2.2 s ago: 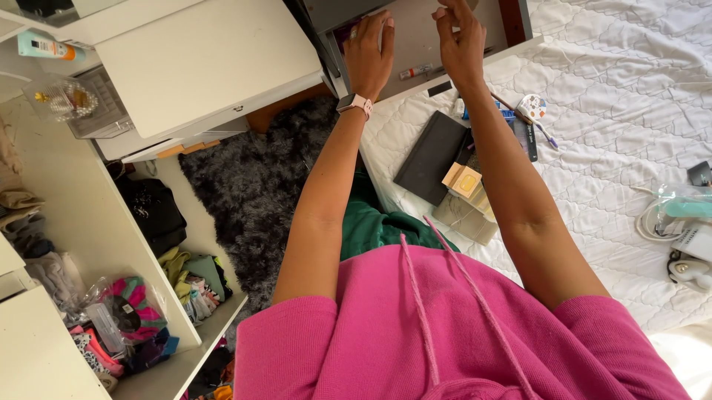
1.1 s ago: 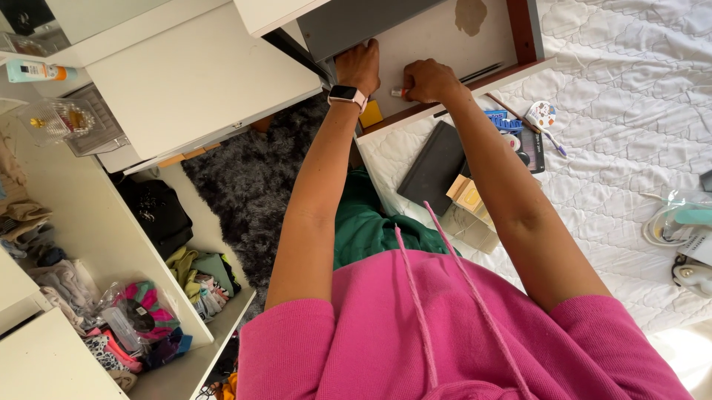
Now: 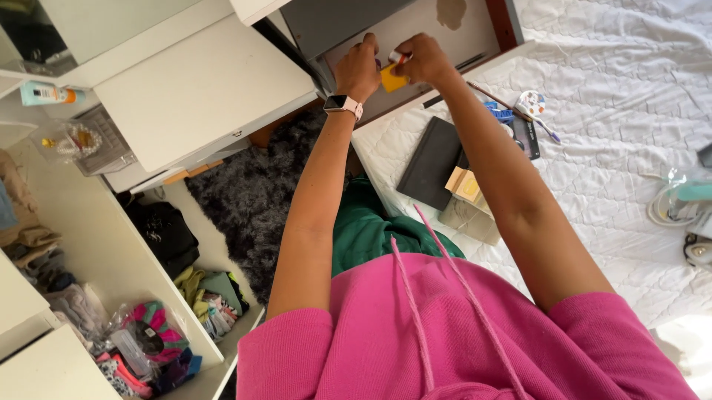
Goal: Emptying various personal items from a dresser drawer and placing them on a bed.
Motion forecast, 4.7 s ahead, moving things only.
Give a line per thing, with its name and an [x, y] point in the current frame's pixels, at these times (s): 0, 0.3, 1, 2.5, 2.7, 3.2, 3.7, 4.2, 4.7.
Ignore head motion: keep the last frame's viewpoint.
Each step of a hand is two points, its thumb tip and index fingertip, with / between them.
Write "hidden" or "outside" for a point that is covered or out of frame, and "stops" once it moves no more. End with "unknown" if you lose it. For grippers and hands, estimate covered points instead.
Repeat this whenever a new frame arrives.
purple plastic case: hidden [415, 41] [532, 117] [463, 142] [465, 149] [459, 148] stops
small yellow container: [393, 78] [439, 57] [564, 141] [467, 162] stops
small white and orange tube: [398, 58] [457, 38] [600, 143] [501, 151] [507, 152] [485, 168] [480, 173] stops
left hand: [374, 71]/[374, 52] [422, 49]/[422, 32] [548, 125]/[552, 114] [476, 148]/[477, 135] [482, 137]/[475, 127] [484, 135]/[474, 135] [493, 126]/[492, 113] [480, 80]/[490, 46] [397, 65]/[400, 38]
right hand: [396, 73]/[398, 68] [444, 50]/[452, 45] [592, 151]/[592, 146] [508, 157]/[509, 151] [514, 156]/[515, 148] [505, 167]/[504, 157] [516, 147]/[518, 132] [553, 99]/[564, 73] [472, 59]/[463, 55]

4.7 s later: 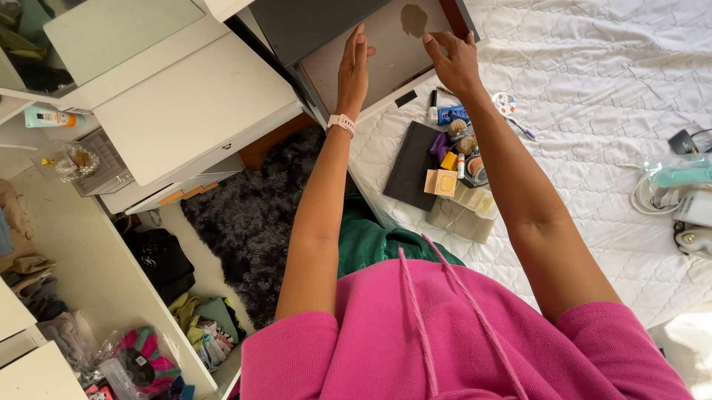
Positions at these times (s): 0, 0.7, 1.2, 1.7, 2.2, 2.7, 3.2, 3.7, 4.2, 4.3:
upper white drawer with black handle: [387, 61] [387, 61] [387, 61] [387, 61] [382, 39] [376, 36] [362, 36] stops
thin metal tweezers: hidden [405, 69] [399, 63] [417, 65] [471, 14] [494, 22] [519, 75] [529, 151] [494, 158] [495, 159]
left hand: [356, 40]/[361, 23] [373, 23]/[389, 57] [396, 40]/[375, 65] [415, 72]/[405, 86] [375, 44]/[375, 16] [406, 8]/outside [467, 52]/[469, 32] [542, 150]/[543, 160] [492, 163]/[487, 173] [489, 158]/[485, 166]
right hand: [427, 36]/[422, 39] [402, 32]/[427, 64] [393, 59]/[417, 65] [432, 65]/[433, 61] [472, 24]/[479, 27] [494, 36]/[494, 39] [516, 76]/[512, 75] [526, 160]/[524, 144] [496, 179]/[494, 166] [498, 182]/[494, 166]

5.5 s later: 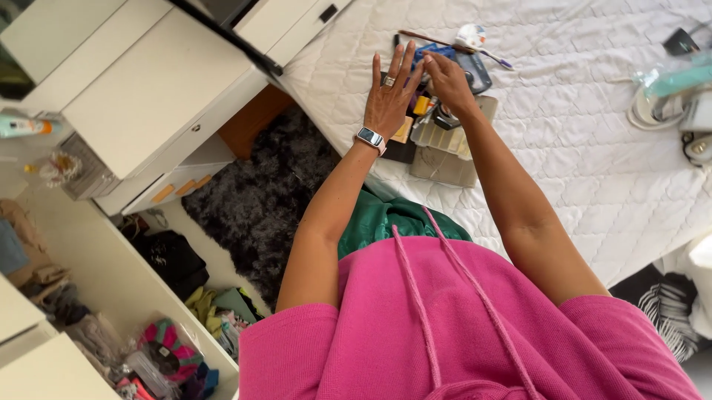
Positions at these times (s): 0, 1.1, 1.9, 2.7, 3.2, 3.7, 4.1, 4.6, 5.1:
lower white drawer with black handle: [317, 22] [317, 22] [317, 22] [327, 13] [333, 14] [338, 15] [339, 10] [343, 15] [343, 15]
left hand: [393, 86]/[427, 56] [310, 37]/outside [299, 23]/outside [314, 24]/outside [326, 34]/[323, 22] [344, 46]/[342, 37] [338, 42]/[332, 24] [333, 36]/[336, 27] [331, 12]/outside
right hand: [426, 58]/[421, 53] outside outside outside [339, 19]/[341, 17] [360, 31]/[360, 30] [368, 32]/[362, 32] [366, 23]/[363, 27] outside

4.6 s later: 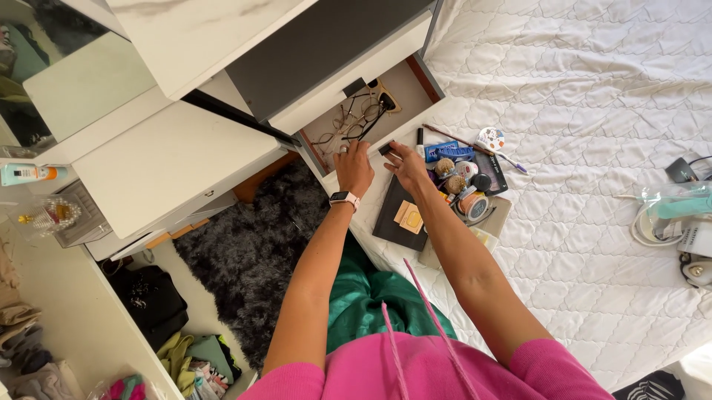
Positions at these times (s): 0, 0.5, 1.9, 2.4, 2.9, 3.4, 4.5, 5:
cream-framed sunglasses: [386, 97] hidden [376, 97] [414, 92] [486, 139] [497, 228] [496, 221] [504, 234]
bunch of eyeglasses: [354, 118] [354, 118] [354, 120] [386, 106] [448, 140] [486, 206] [471, 201] [470, 206]
left hand: [363, 156]/[367, 149] [363, 130]/[347, 100] [355, 140]/[355, 120] [394, 123]/[384, 108] [455, 170]/[450, 153] [496, 239]/[486, 214] [462, 218]/[470, 197] [459, 220]/[457, 215]
right hand: [396, 144]/[390, 143] [370, 99]/[367, 84] [377, 107]/[385, 104] [421, 97]/[421, 101] [501, 162]/[503, 169] [510, 248]/[508, 248] [488, 249]/[504, 235] [487, 250]/[497, 247]

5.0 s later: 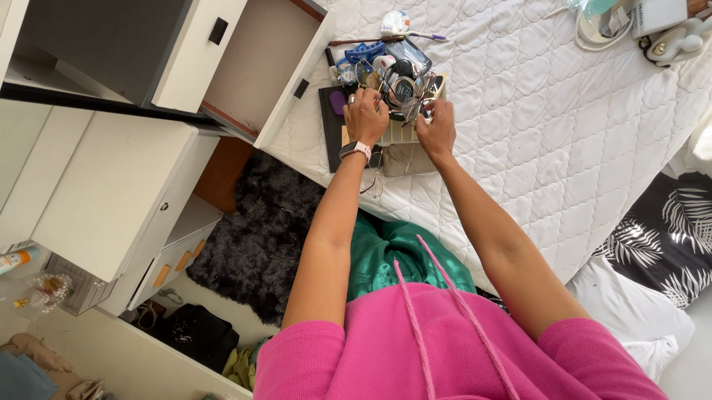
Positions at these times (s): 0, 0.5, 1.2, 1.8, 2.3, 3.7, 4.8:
cream-framed sunglasses: [435, 98] [428, 100] hidden hidden [434, 79] [489, 113] [489, 113]
bunch of eyeglasses: [392, 89] [386, 82] [386, 82] [386, 82] [413, 75] [472, 107] [476, 115]
thin wire-framed glasses: [375, 178] [379, 161] [395, 114] [402, 98] [426, 83] hidden hidden
left hand: [381, 104]/[378, 101] [375, 181]/[378, 175] [394, 105]/[397, 107] [379, 100]/[381, 86] [398, 81]/[393, 68] [490, 140]/[498, 122] [332, 82]/[302, 53]
right hand: [419, 118]/[426, 110] [370, 172]/[369, 166] [398, 91]/[398, 103] [409, 85]/[411, 84] [413, 92]/[443, 82] [493, 134]/[499, 126] [434, 35]/[443, 13]

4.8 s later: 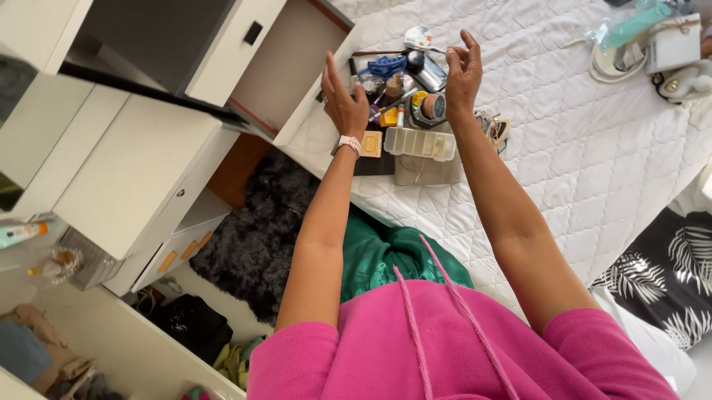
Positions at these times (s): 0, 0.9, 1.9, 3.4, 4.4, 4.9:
lower white drawer with black handle: [291, 67] [292, 70] [273, 51] [262, 45] [251, 41] [242, 37]
left hand: [353, 86]/[329, 56] [281, 113]/[283, 116] [256, 87]/[257, 92] [252, 86]/[255, 92] [245, 84]/[248, 88] [229, 70]/[230, 76]
right hand: [452, 51]/[462, 31] [291, 66]/[305, 82] [259, 41]/[273, 47] [254, 40]/[277, 46] [252, 36]/[273, 38] [238, 25]/[258, 20]

